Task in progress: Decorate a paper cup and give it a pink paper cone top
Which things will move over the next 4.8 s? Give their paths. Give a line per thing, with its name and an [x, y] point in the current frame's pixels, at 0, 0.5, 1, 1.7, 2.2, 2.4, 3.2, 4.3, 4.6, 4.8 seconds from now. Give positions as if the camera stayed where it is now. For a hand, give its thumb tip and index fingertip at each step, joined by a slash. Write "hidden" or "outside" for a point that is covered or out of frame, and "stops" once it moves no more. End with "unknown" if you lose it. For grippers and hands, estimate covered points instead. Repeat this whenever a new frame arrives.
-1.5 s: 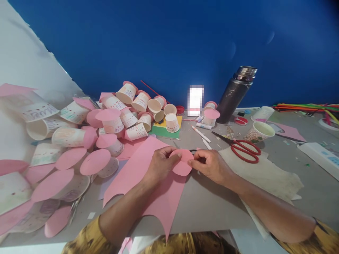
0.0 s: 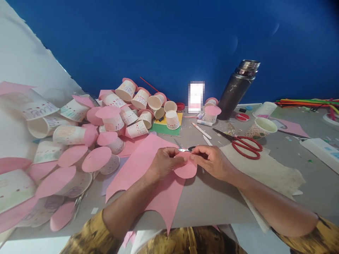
pink paper circle: [186, 166] [189, 165] [187, 164] [188, 165] [189, 166] [189, 165] [177, 159] [160, 164] [162, 169] [162, 169]
black-handled scissors: [188, 150] [188, 150] [188, 150] [188, 150] [188, 150] [188, 150] hidden [182, 156] [179, 161] [179, 163]
left hand: [190, 159]/[181, 162] [189, 159]/[188, 162] [189, 158]/[184, 164] [189, 161]/[184, 165] [186, 165]/[187, 168] [188, 161]/[187, 162] [177, 154]/[174, 155] [159, 159]/[152, 159] [162, 163]/[159, 164] [162, 163]/[156, 163]
right hand: [191, 156]/[194, 162] [195, 156]/[199, 162] [195, 152]/[202, 162] [195, 156]/[199, 163] [195, 156]/[199, 164] [195, 156]/[200, 163] [186, 163]/[189, 162] [194, 166]/[195, 164] [193, 175]/[202, 172] [193, 176]/[202, 174]

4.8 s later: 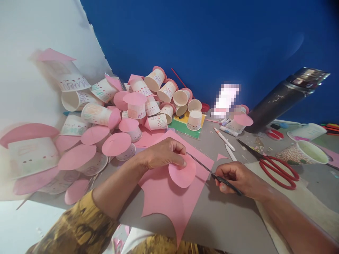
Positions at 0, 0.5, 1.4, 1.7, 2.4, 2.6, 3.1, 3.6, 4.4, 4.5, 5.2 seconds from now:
pink paper circle: [183, 171] [183, 173] [183, 171] [183, 172] [178, 177] [180, 176] [189, 158] [191, 154] [192, 158] [192, 158] [194, 161]
black-handled scissors: [213, 174] [213, 176] [212, 176] [212, 175] [213, 179] [213, 178] [212, 162] [219, 160] [211, 163] [212, 164] [219, 176]
left hand: [184, 165]/[177, 164] [184, 167]/[178, 164] [183, 166]/[176, 161] [183, 166]/[176, 162] [180, 170]/[174, 164] [180, 168]/[175, 165] [191, 151]/[183, 151] [192, 148]/[183, 151] [193, 151]/[186, 155] [193, 152]/[186, 155] [193, 155]/[187, 159]
right hand: [215, 189]/[224, 188] [214, 188]/[222, 190] [215, 190]/[221, 191] [214, 188]/[220, 191] [213, 189]/[223, 194] [213, 188]/[224, 192] [211, 169]/[222, 173] [213, 168]/[220, 172] [218, 170]/[216, 164] [218, 171]/[215, 166] [209, 161]/[207, 161]

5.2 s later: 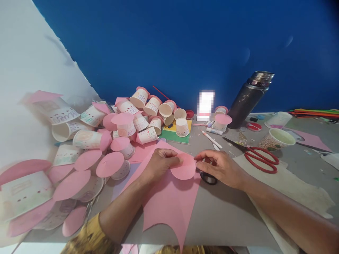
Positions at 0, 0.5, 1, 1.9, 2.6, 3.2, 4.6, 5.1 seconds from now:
pink paper circle: [184, 167] [188, 173] [189, 170] [191, 172] [186, 166] [183, 156] [188, 166] [188, 166]
white glue stick: [215, 131] [215, 131] [215, 131] [215, 131] [212, 129] [203, 145] [197, 157] [196, 158]
left hand: [182, 161]/[177, 166] [191, 163]/[185, 167] [191, 162]/[185, 166] [197, 168]/[190, 173] [190, 163]/[185, 169] [183, 154]/[181, 159] [185, 157]/[187, 159] [184, 158]/[188, 159]
right hand: [196, 163]/[196, 164] [189, 164]/[196, 168] [195, 163]/[196, 167] [193, 169]/[189, 157] [218, 133]/[216, 132] [210, 148]/[208, 145] [201, 159]/[203, 160] [199, 159]/[204, 162]

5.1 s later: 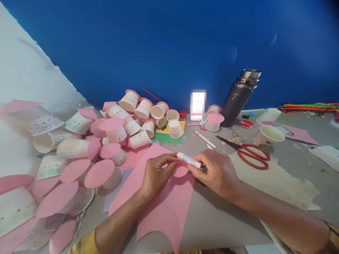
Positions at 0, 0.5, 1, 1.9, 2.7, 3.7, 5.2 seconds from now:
white glue stick: [189, 160] [196, 141] [197, 150] [196, 155] [200, 149] [199, 160] [193, 165]
left hand: [177, 162]/[180, 163] [178, 158]/[171, 164] [181, 164]/[174, 168] [176, 154]/[182, 162] [178, 166]/[180, 157] [174, 155]/[183, 160] [181, 159]/[179, 168]
right hand: [192, 162]/[197, 165] [198, 147]/[196, 145] [194, 154]/[199, 160] [190, 159]/[197, 165] [193, 152]/[196, 156] [190, 167]/[186, 160] [188, 168]/[189, 163]

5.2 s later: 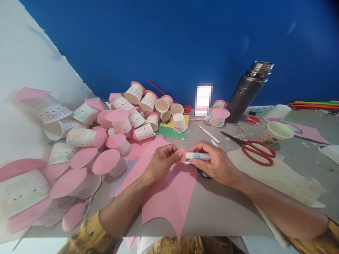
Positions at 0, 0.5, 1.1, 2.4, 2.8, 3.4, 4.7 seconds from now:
pink paper circle: [183, 156] [184, 159] [181, 159] [184, 160] [186, 161] [188, 161] [189, 163]
white glue stick: [198, 156] [197, 156] [195, 159] [198, 158] [204, 139] [208, 157] [211, 153]
left hand: [186, 150]/[182, 160] [186, 152]/[184, 162] [185, 152]/[182, 160] [188, 156]/[182, 165] [186, 153]/[182, 159] [189, 156]/[184, 164] [193, 164]/[193, 165]
right hand: [192, 160]/[192, 156] [190, 160]/[190, 157] [192, 160]/[188, 157] [196, 157]/[190, 155] [203, 140]/[197, 137] [190, 164]/[194, 167] [193, 160]/[200, 166]

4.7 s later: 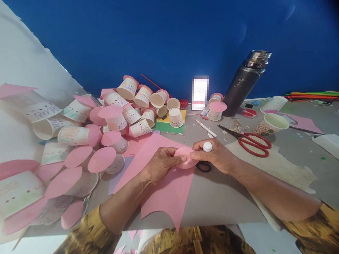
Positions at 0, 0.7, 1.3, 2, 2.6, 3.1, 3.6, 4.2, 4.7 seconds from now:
pink paper circle: [186, 157] [187, 165] [185, 152] [185, 159] stops
left hand: [189, 159]/[189, 160] [188, 158]/[187, 161] [183, 150]/[176, 152] [186, 154]/[177, 157] [189, 158]/[183, 159] [188, 156]/[183, 158] [187, 157]/[183, 160] [187, 156]/[185, 161] [187, 157]/[186, 162]

